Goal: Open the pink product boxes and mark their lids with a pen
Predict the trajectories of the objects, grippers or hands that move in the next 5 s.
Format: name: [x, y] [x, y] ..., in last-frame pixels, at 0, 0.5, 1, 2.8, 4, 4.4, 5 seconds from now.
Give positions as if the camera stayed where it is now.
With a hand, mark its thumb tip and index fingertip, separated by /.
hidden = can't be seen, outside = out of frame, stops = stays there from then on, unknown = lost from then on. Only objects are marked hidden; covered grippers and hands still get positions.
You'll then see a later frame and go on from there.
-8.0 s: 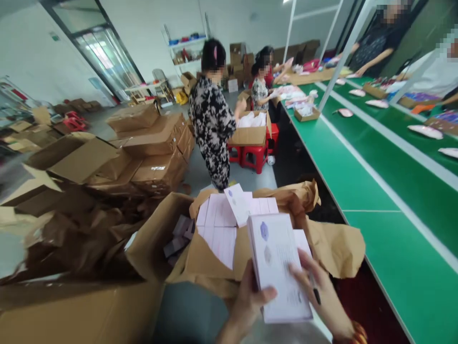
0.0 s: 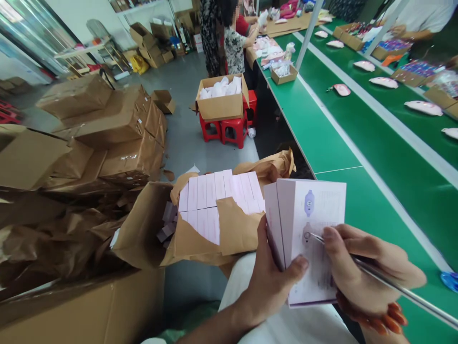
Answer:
ballpoint pen: hidden [392, 286] [395, 287] [312, 279] [264, 267] hidden hidden
pink product box: [308, 241] [312, 247] [313, 249] [250, 281] [232, 255] [142, 275] [164, 208]
left hand: [311, 259]/[276, 213] [316, 261]/[284, 215] [316, 261]/[280, 214] [211, 312]/[228, 288] unknown

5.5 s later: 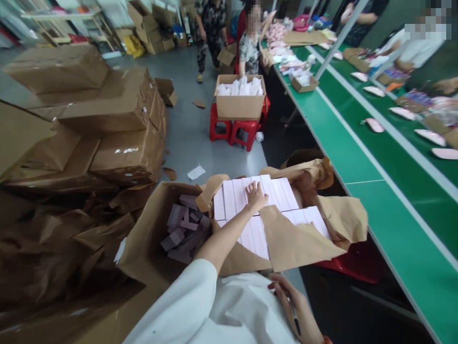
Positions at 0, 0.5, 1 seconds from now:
pink product box: [257, 190] [273, 191] [301, 190]
left hand: [264, 196]/[260, 183] [279, 192]/[271, 177] [303, 198]/[300, 200]

